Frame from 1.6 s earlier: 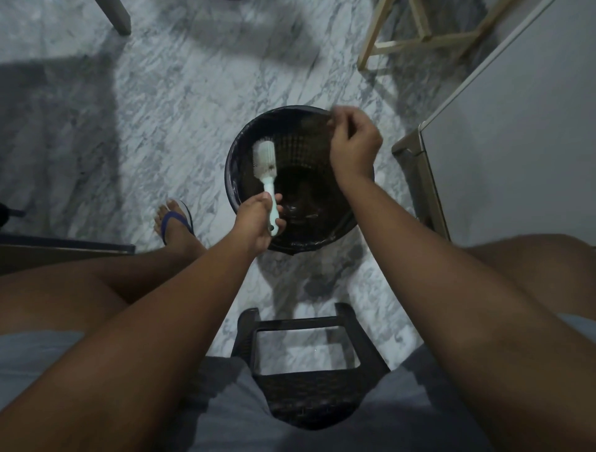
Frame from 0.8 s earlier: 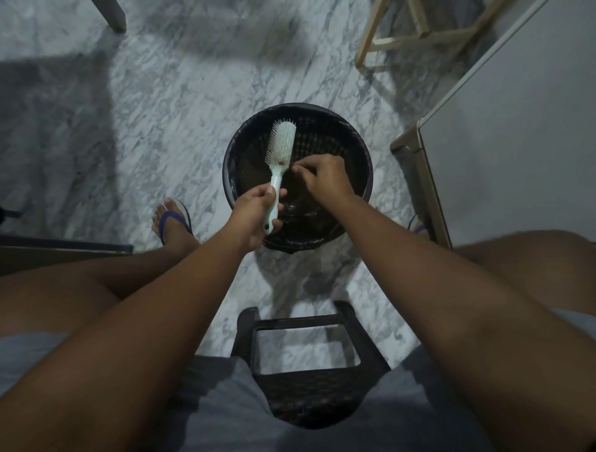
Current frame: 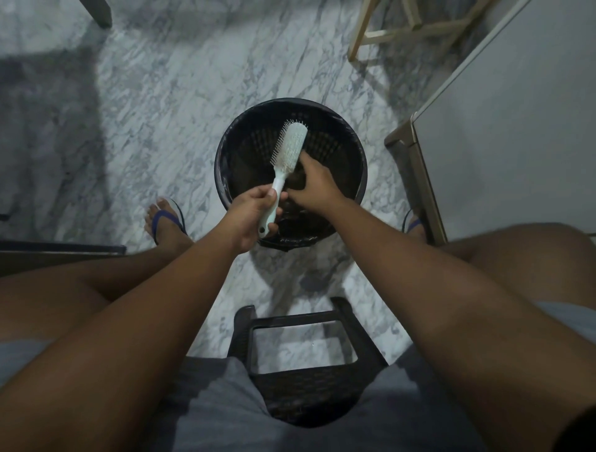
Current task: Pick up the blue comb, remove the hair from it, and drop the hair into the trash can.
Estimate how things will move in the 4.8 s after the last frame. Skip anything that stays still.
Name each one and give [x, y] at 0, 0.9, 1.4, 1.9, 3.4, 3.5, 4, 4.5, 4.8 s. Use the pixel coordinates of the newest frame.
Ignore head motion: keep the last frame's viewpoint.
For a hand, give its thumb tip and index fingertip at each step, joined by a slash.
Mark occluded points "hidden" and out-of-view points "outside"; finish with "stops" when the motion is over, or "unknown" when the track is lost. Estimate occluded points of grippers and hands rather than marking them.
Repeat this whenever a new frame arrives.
light blue hairbrush: [280, 174] [252, 175] [274, 175] [267, 178] [280, 177] [281, 178] [279, 176] [285, 172] [283, 172]
left hand: [276, 192]/[283, 190] [253, 193]/[258, 191] [271, 193]/[278, 187] [265, 197]/[272, 192] [274, 198]/[281, 191] [277, 200]/[285, 192] [277, 196]/[286, 186] stops
right hand: [287, 188]/[292, 158] [317, 189]/[321, 189] [276, 169]/[280, 153] [325, 124]/[323, 127] [278, 146]/[300, 124] [283, 141]/[299, 130] [290, 132]/[305, 127] [308, 127]/[307, 131] [333, 132]/[324, 132]

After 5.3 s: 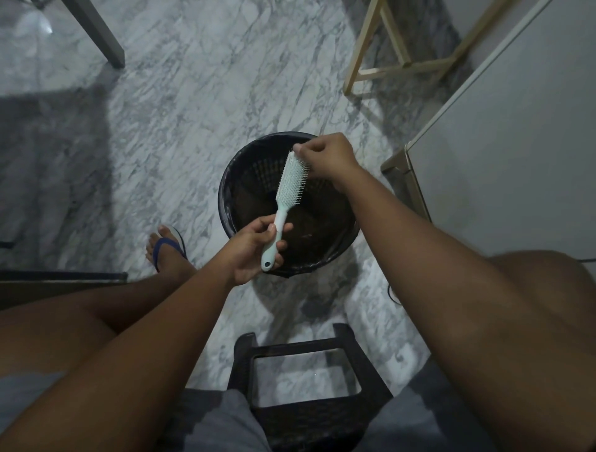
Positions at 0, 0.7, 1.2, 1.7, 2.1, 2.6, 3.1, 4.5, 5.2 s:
light blue hairbrush: [283, 207] [282, 206] [274, 199] [278, 200] [283, 204] [284, 201] [283, 208] [275, 204] [278, 205]
left hand: [278, 229]/[286, 220] [279, 224]/[287, 217] [271, 217]/[280, 211] [274, 220]/[283, 213] stops
right hand: [296, 149]/[297, 158] [286, 188]/[297, 184] [333, 151]/[323, 152] [299, 187]/[298, 194] [283, 194]/[300, 147] [299, 205]/[313, 147] [315, 186]/[313, 182] [306, 174]/[303, 173] [303, 161]/[306, 160]

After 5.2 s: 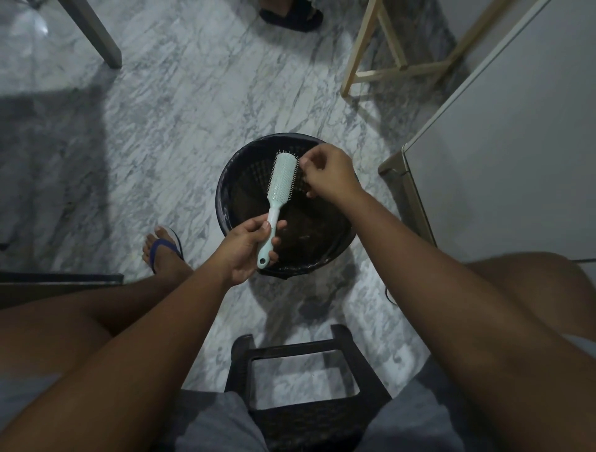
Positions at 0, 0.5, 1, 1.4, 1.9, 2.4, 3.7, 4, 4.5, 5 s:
light blue hairbrush: [276, 206] [285, 206] [280, 202] [286, 203] [285, 207] [291, 214] [275, 207] [287, 212] [275, 207] [278, 206]
left hand: [271, 225]/[279, 218] [278, 226]/[287, 217] [275, 222]/[285, 215] [279, 224]/[289, 216] [278, 227]/[288, 219] [284, 235]/[293, 226] [271, 228]/[283, 220] [283, 234]/[290, 225] [271, 228]/[282, 220] [272, 228]/[281, 220]
right hand: [301, 162]/[304, 162] [294, 168]/[298, 168] [288, 191]/[297, 183] [298, 165]/[310, 165] [296, 176]/[305, 185] [285, 171]/[300, 157] [322, 152]/[312, 162] [277, 174]/[298, 168] [317, 173]/[318, 166] [321, 146]/[313, 161]

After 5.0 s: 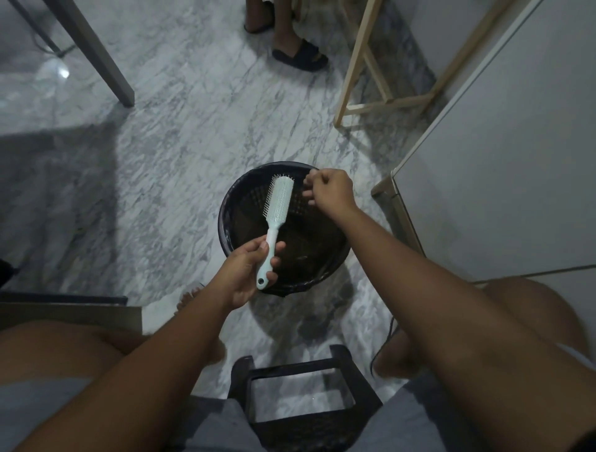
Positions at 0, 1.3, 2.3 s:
light blue hairbrush: [275, 226] [290, 216] hidden
left hand: [269, 246]/[278, 238] [290, 232]/[296, 235] unknown
right hand: [313, 171]/[306, 185] [305, 219]/[317, 187] unknown

